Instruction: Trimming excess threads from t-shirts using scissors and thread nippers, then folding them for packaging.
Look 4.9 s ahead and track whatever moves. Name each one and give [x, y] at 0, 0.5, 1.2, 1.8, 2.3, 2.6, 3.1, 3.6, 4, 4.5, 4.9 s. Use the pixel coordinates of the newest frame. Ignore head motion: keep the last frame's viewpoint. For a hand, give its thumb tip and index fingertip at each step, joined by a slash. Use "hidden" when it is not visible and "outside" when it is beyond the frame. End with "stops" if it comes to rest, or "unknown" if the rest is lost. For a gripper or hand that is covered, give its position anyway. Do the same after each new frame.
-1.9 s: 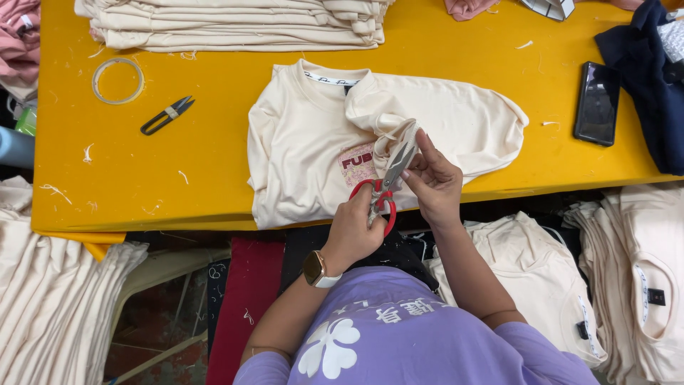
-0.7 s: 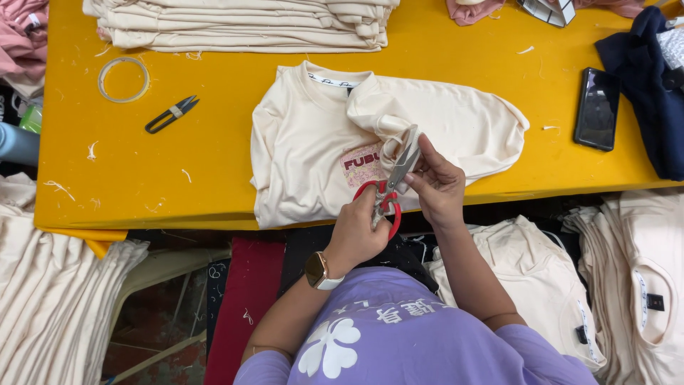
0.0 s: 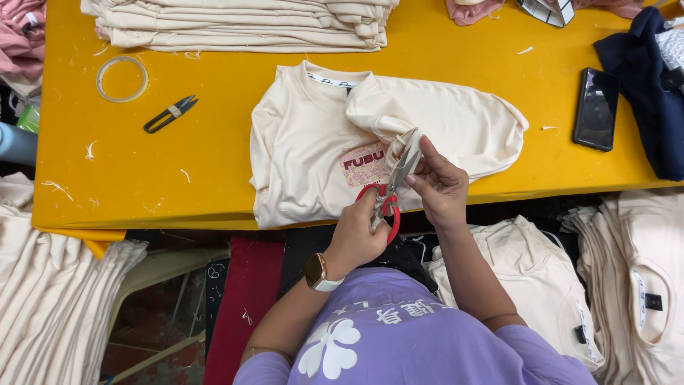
red-handled scissors: [389, 190] [391, 189] [393, 190] [351, 164] [371, 129] [383, 135] [370, 190] [385, 192] [386, 192] [388, 189] [387, 184]
left hand: [381, 224]/[384, 208] [387, 218]/[391, 200] [385, 220]/[393, 205] [366, 187]/[361, 157] [375, 147]/[375, 129] [384, 151]/[385, 131] [371, 218]/[368, 188] [378, 222]/[380, 202] [378, 222]/[382, 202] [379, 219]/[385, 198] [382, 213]/[382, 191]
right hand: [402, 177]/[423, 138] [399, 183]/[421, 139] [406, 179]/[425, 143] [412, 185]/[423, 144] [411, 210]/[404, 174] [411, 183]/[415, 171] [406, 179]/[423, 143] [402, 181]/[423, 145] [401, 182]/[421, 147] [400, 184]/[418, 148] [404, 184]/[424, 148]

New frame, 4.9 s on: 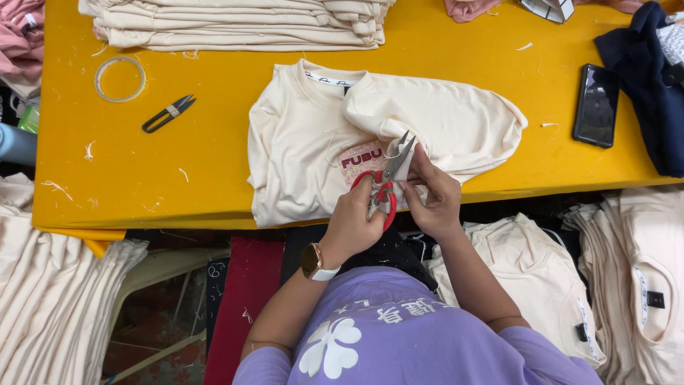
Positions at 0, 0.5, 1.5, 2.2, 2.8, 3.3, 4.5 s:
red-handled scissors: [385, 182] [385, 182] [172, 152] stops
cream FUBU t-shirt: [375, 143] [374, 143] [394, 150] [392, 127] [392, 127] [401, 134] [406, 135]
left hand: [381, 211]/[381, 190] [380, 211]/[390, 189] [295, 106]/[283, 104] [213, 59]/[215, 82] [239, 36]/[214, 30] [371, 151]/[382, 154] [394, 200]/[383, 171]
right hand: [403, 182]/[422, 146] [408, 181]/[424, 147] [391, 118]/[393, 89] [355, 56]/[353, 25] [286, 127]/[310, 69] [382, 70]/[381, 43] [396, 163]/[399, 159]

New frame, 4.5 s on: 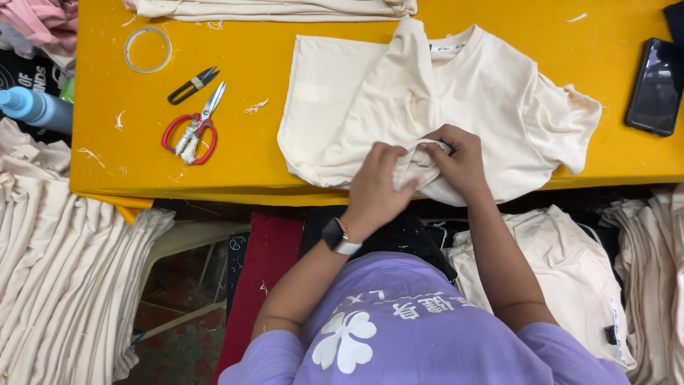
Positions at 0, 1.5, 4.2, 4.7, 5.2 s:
cream FUBU t-shirt: [433, 115] [437, 113] [463, 103] [455, 103] [473, 95]
left hand: [415, 185]/[405, 153] [339, 153]/[333, 118] [426, 180]/[428, 170] [375, 109]/[384, 126] [290, 119]/[290, 113]
right hand: [420, 146]/[424, 141] [490, 141]/[475, 122] [486, 94]/[488, 111] [442, 145]/[432, 147] [546, 86]/[602, 27]

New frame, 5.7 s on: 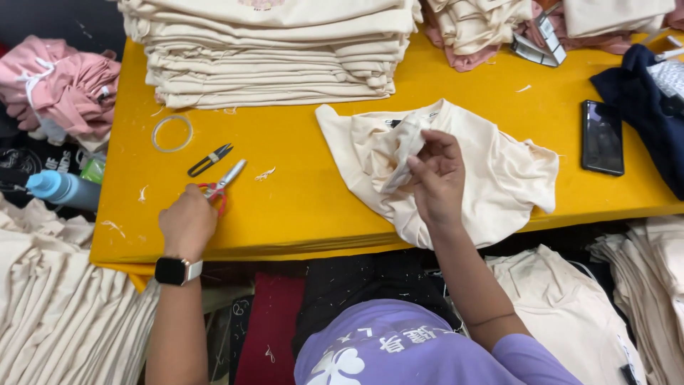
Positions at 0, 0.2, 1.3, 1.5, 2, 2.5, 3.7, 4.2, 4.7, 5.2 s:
red-handled scissors: [219, 187] [258, 175] [367, 211] [372, 212] [382, 216] [383, 214] [385, 216] [392, 213] [393, 217] [389, 218]
left hand: [210, 207]/[196, 199] [262, 195]/[250, 176] [366, 230]/[364, 203] [368, 232]/[369, 202] [371, 240]/[374, 218] [376, 240]/[377, 216] [378, 240]/[380, 219] [386, 238]/[387, 215] [388, 242]/[387, 221] [386, 243]/[389, 222]
right hand: [411, 163]/[430, 133] [410, 161]/[420, 144] [403, 181]/[419, 148] [405, 185]/[421, 152] [408, 186]/[420, 160] [405, 190]/[422, 157] [412, 191]/[423, 166] [412, 192]/[427, 165] [408, 196]/[425, 164] [411, 194]/[421, 177]

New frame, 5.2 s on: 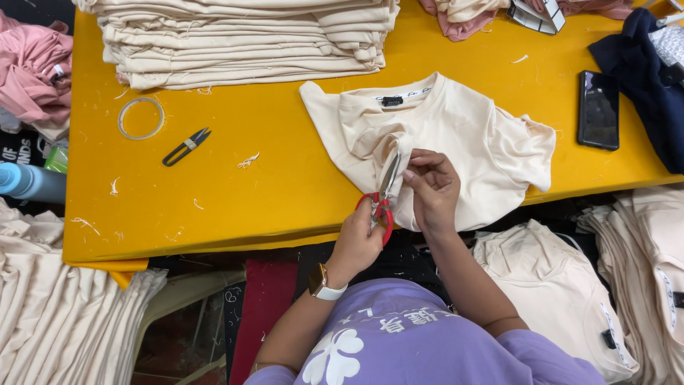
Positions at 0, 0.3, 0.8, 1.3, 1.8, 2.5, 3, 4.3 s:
right hand: [404, 175]/[415, 156] [400, 182]/[408, 143] [396, 186]/[412, 144] [400, 185]/[416, 148] [405, 182]/[418, 153] [401, 179]/[417, 145] [401, 180]/[417, 148] [404, 181]/[416, 153]

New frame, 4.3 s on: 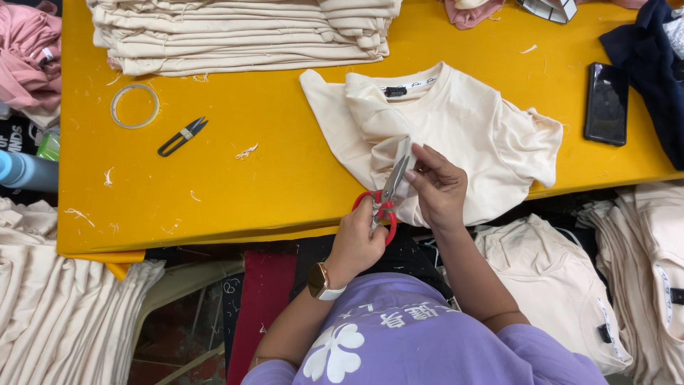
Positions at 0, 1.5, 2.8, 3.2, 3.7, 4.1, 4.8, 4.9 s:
red-handled scissors: [385, 198] [390, 194] [390, 191] [364, 177] [367, 188] [368, 183] [372, 200] [374, 202]
left hand: [379, 228]/[380, 207] [385, 226]/[386, 203] [388, 220]/[388, 193] [388, 198]/[374, 173] [391, 206]/[380, 191] [393, 199]/[383, 185] [378, 221]/[371, 200] [377, 220]/[372, 202]
right hand: [407, 175]/[420, 146] [406, 175]/[424, 138] [401, 182]/[419, 140] [394, 191]/[420, 141] [446, 169]/[469, 100] [420, 168]/[446, 113] [407, 171]/[428, 128] [408, 171]/[429, 130]

